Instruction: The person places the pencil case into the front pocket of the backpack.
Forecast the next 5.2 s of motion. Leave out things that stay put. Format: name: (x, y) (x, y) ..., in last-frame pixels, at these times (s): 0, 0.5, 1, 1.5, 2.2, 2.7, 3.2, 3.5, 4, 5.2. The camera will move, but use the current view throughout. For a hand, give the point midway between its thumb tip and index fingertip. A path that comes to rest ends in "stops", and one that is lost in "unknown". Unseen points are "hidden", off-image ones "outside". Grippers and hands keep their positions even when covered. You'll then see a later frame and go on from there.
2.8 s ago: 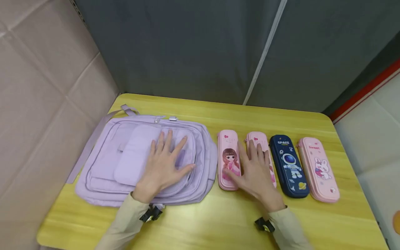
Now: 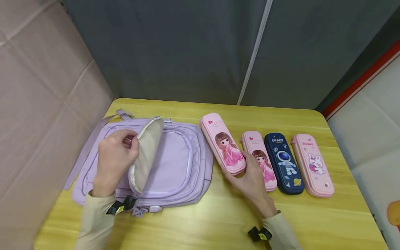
pink princess pencil case: (223, 144) (205, 152) (188, 168) (179, 171) (168, 168) (160, 169) (157, 169) (155, 169) (155, 168) (152, 166)
left hand: (132, 137) (123, 136) (116, 137) (119, 136) (125, 134) (128, 134) stops
right hand: (232, 162) (219, 169) (206, 177) (199, 175) (189, 167) (177, 171) (171, 170) (167, 169) (166, 167) (165, 163)

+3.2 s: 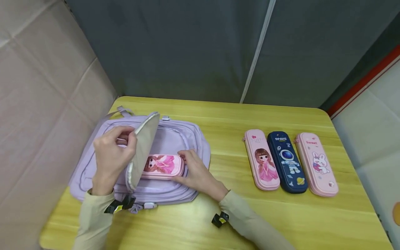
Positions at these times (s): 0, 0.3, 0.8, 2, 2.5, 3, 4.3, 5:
pink princess pencil case: (262, 159) (262, 159) (262, 159) (262, 159) (262, 159) (262, 159) (256, 153) (250, 144)
right hand: (173, 168) (169, 167) (169, 165) (167, 161) (190, 153) (223, 146) (260, 166) (259, 164)

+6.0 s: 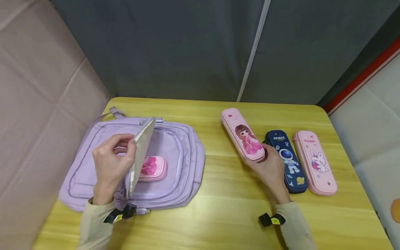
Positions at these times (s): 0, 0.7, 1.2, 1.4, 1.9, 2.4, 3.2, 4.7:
pink princess pencil case: (242, 135) (228, 132) (205, 142) (196, 145) (183, 149) (175, 148) (174, 148) (163, 147)
left hand: (130, 139) (128, 139) (127, 139) (130, 139) (135, 140) (139, 141) (146, 143) (143, 144)
right hand: (254, 152) (244, 149) (224, 154) (216, 155) (203, 156) (196, 154) (193, 153) (177, 145)

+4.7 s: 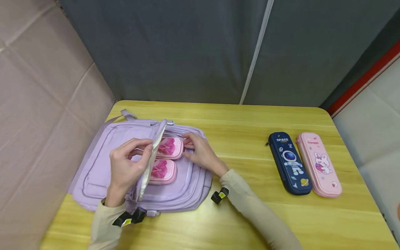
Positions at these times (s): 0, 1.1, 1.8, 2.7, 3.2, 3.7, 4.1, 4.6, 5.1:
navy astronaut pencil case: (290, 163) (290, 163) (290, 163) (290, 163) (290, 163) (287, 162) (283, 154) (280, 147) (274, 141)
right hand: (181, 146) (192, 146) (229, 146) (270, 152) (285, 162) (290, 171) (291, 169) (290, 160) (284, 156)

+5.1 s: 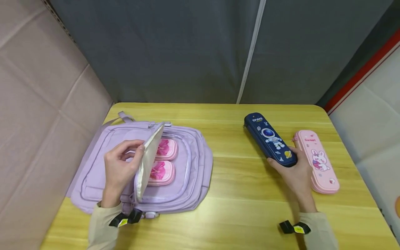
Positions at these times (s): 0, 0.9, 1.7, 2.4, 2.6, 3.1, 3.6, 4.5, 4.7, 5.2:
navy astronaut pencil case: (270, 140) (212, 150) (185, 161) (177, 165) (175, 166) (170, 167) (167, 168) (165, 165) stops
left hand: (141, 145) (140, 144) (139, 141) (143, 140) (146, 139) (146, 139) (145, 139) (151, 140) stops
right hand: (281, 154) (229, 159) (204, 165) (193, 168) (189, 169) (181, 169) (177, 168) (179, 167) (176, 168) (170, 170)

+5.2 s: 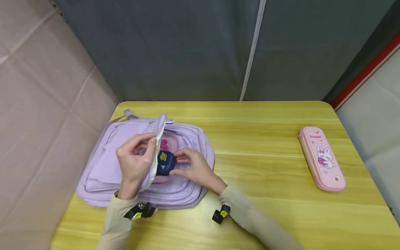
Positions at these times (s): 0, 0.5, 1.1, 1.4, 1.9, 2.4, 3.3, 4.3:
pink bunny pencil case: (323, 158) (323, 158) (323, 158) (323, 158) (323, 158) (323, 158) (317, 155) (305, 145)
left hand: (154, 137) (150, 137) (147, 137) (144, 137) stops
right hand: (172, 166) (183, 162) (219, 150) (233, 147) (266, 143) (298, 144) (325, 166) (316, 161)

